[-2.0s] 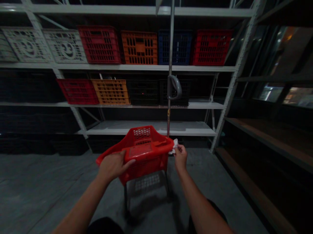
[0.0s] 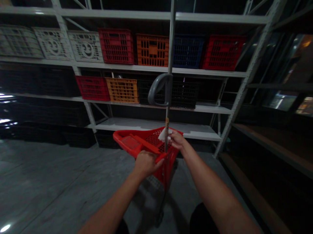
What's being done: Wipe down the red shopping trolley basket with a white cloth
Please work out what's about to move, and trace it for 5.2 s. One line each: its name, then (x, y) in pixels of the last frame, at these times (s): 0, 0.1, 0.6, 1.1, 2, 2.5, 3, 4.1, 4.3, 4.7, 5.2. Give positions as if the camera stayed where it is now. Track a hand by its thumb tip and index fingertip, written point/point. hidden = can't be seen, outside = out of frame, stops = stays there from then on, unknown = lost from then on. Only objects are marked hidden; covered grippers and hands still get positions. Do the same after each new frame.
red shopping trolley: (156, 153) (156, 152) (167, 156) (170, 155) (165, 164) (164, 164) (164, 164) (164, 162) (164, 162) (169, 160) (170, 161)
white cloth: (164, 135) (164, 132) (166, 135) (166, 151) (145, 142) (144, 144) (143, 145) hidden hidden (153, 158) (160, 160)
left hand: (163, 159)/(155, 160) (162, 158)/(154, 159) (158, 156)/(152, 158) (154, 150)/(151, 152) (141, 161)/(133, 160) (140, 163)/(132, 162) (140, 164)/(132, 163) (141, 164)/(132, 163) (141, 162)/(133, 161) (142, 157)/(135, 155) (143, 155)/(137, 152)
right hand: (165, 136)/(165, 135) (165, 131)/(165, 131) (168, 135)/(166, 134) (169, 154)/(164, 154) (147, 146)/(144, 148) unknown

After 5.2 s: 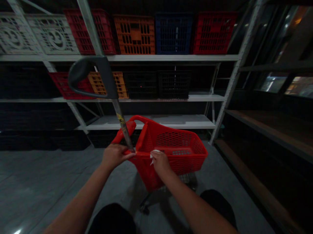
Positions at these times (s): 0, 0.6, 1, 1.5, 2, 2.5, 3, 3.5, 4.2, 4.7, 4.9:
white cloth: (154, 155) (201, 151) (170, 154) (186, 154) (183, 154) (155, 154) (200, 154) (156, 178) (165, 202) (165, 196) (163, 190)
left hand: (134, 154)/(128, 151) (132, 149)/(128, 148) (132, 148)/(127, 148) (133, 148)/(127, 148) (132, 148)/(127, 148) (132, 148)/(128, 148) (131, 149)/(123, 140) (158, 176)/(160, 173) (167, 205)/(168, 200) (166, 199)/(165, 197) (165, 191)/(163, 191)
right hand: (155, 158)/(149, 155) (203, 154)/(200, 152) (176, 158)/(171, 155) (193, 155)/(189, 152) (186, 156)/(183, 152) (160, 155)/(154, 152) (203, 155)/(201, 152) (162, 177)/(161, 172) (157, 137)/(158, 138) stops

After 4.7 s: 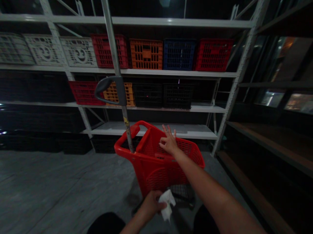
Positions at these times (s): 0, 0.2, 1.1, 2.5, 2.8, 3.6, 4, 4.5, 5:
white cloth: (167, 203) (165, 197) (164, 195) (150, 152) (137, 155) (157, 159) (146, 156) (149, 158) (157, 160)
left hand: (168, 206)/(166, 205) (167, 197)/(164, 198) (164, 192)/(161, 198) (136, 148)/(130, 147) stops
right hand: (161, 143)/(162, 145) (161, 144)/(162, 146) (167, 188)/(163, 185) (157, 150)/(152, 149) (140, 155)/(135, 153) (160, 161)/(157, 159) (150, 156)/(148, 153) (150, 157)/(149, 158) (160, 159)/(155, 158)

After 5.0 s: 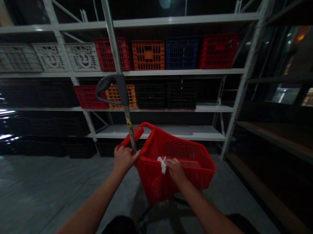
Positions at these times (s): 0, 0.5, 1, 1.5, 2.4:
red shopping trolley: (169, 165) (168, 164) (169, 163) (168, 162) (164, 159)
white cloth: (162, 164) (161, 163) (154, 161) (183, 165) (188, 169)
left hand: (141, 151)/(134, 153) (139, 150)/(133, 153) (139, 149)/(133, 151) (139, 148)/(133, 150) (162, 158)/(161, 151)
right hand: (166, 164)/(161, 163) (167, 164)/(161, 162) (159, 160)/(154, 159) (188, 167)/(182, 164) (192, 172)/(186, 167)

